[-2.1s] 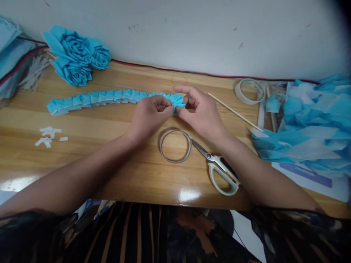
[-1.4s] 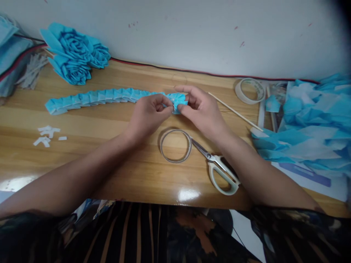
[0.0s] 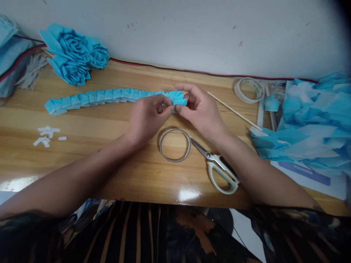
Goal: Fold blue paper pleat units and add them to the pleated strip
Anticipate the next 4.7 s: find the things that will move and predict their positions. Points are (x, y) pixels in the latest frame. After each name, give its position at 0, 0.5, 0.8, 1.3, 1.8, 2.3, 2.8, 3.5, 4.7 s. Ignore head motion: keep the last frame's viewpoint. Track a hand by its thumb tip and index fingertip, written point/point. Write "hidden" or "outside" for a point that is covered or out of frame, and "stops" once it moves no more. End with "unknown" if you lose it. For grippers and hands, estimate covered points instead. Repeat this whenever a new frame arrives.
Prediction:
long blue pleated strip: (115, 96) (115, 95) (116, 95) (115, 95) (116, 96) (123, 95) (124, 96) (121, 96) (134, 96)
small white tape backing scrap: hidden hidden hidden (173, 106) (172, 106) (38, 64) (49, 129) hidden hidden
left hand: (171, 108)/(170, 111) (169, 109)/(169, 111) (169, 108)/(170, 111) (169, 106)/(170, 110) (166, 107)/(168, 110) (36, 69)/(33, 67) (35, 129)/(42, 135) (46, 130)/(48, 123) (181, 96)/(180, 98)
right hand: (173, 107)/(171, 89) (174, 108)/(170, 90) (174, 106)/(171, 90) (175, 107)/(172, 89) (178, 102)/(176, 85) (182, 103)/(181, 83) (183, 104)/(182, 90) (185, 103)/(184, 89) (188, 109)/(178, 82)

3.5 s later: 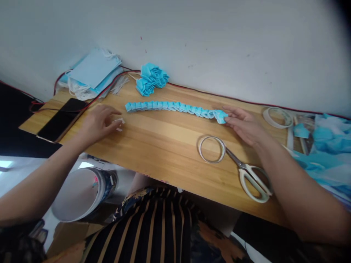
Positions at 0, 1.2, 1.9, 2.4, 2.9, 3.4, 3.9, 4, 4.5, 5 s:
long blue pleated strip: (174, 107) (182, 108) (186, 109) (186, 111) (180, 105) stops
left hand: (123, 121)/(123, 116) (219, 113)/(217, 115) (226, 112)/(216, 113) (222, 113)/(216, 114) (220, 85)/(225, 86) (117, 103)/(121, 105) (124, 108)/(131, 108) (125, 105)/(132, 104) (140, 100)/(145, 100) (152, 97)/(157, 99)
right hand: (223, 119)/(223, 109) (226, 123)/(219, 103) (224, 119)/(229, 117) (235, 118)/(230, 121) (238, 120)/(229, 114) (248, 132)/(244, 126) (247, 131)/(245, 128) (247, 131)/(245, 127) (246, 131)/(242, 128) (246, 131)/(240, 127)

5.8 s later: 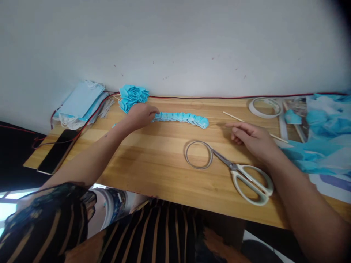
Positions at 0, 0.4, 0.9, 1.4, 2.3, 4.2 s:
long blue pleated strip: (160, 117) (164, 117) (171, 118) (141, 119) (151, 117) (151, 117)
small blue and white paper square: (293, 117) (293, 117) (293, 117) (293, 117) (293, 117) (277, 112)
left hand: (152, 112)/(157, 113) (162, 112)/(168, 113) (174, 110)/(177, 112) (185, 110)/(190, 113) (208, 149)/(200, 152) unknown
right hand: (231, 129)/(223, 126) (231, 129)/(222, 126) (230, 129)/(222, 126) (231, 129)/(222, 126) (228, 130)/(233, 142) (276, 123)/(285, 96)

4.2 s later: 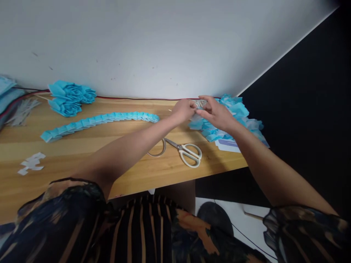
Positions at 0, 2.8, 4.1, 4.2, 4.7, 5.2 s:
white-handled scissors: (183, 150) (183, 149) (207, 152) (204, 154) (200, 134) (200, 134)
thin wooden skewer: (171, 110) (171, 110) (171, 110) (171, 110) (187, 118) (185, 110)
small blue and white paper square: (198, 108) (135, 157) (125, 144) stops
small white paper square: hidden (129, 158) (126, 147) stops
right hand: (196, 113)/(198, 97) (190, 155)/(184, 147) (212, 155)/(205, 144) (210, 157)/(203, 147) (195, 127)/(194, 127) (182, 120)/(178, 116)

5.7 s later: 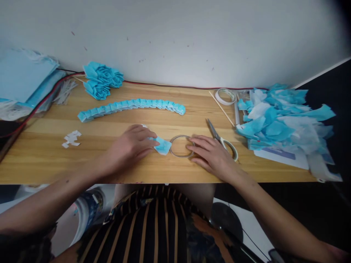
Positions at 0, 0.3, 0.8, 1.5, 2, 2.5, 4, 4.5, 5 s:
thin, nearly empty tape roll: (182, 146) (194, 135) (197, 128) (204, 114) stops
small blue and white paper square: (162, 146) (166, 147) (172, 116) (167, 118) (166, 120) (171, 116) (171, 110) (162, 112) (166, 114)
left hand: (152, 147)/(158, 146) (160, 147)/(161, 149) (168, 122)/(165, 125) (159, 118)/(160, 108) (159, 120)/(164, 111) (154, 119)/(161, 108) (153, 107)/(155, 114) (158, 110)/(159, 125) (161, 117)/(160, 127)
right hand: (192, 157)/(186, 148) (204, 144)/(201, 143) (193, 125)/(187, 113) (171, 123)/(168, 106) (172, 121)/(168, 111) (185, 118)/(179, 124) (181, 111)/(179, 113) (178, 123)/(167, 126) (182, 108)/(172, 112)

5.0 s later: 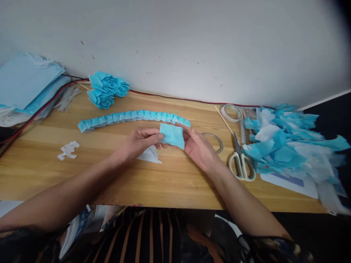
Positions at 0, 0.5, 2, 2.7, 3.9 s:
small blue and white paper square: (172, 136) (174, 136) (166, 144) (170, 137) (172, 134)
left hand: (166, 135)/(164, 146) (164, 135)/(163, 143) (162, 139)/(163, 146) (162, 132)/(161, 139) (164, 143)/(171, 142)
right hand: (188, 128)/(177, 129) (183, 134)/(185, 135) (170, 136)/(169, 141) (184, 129)/(178, 120) (190, 135)/(177, 129)

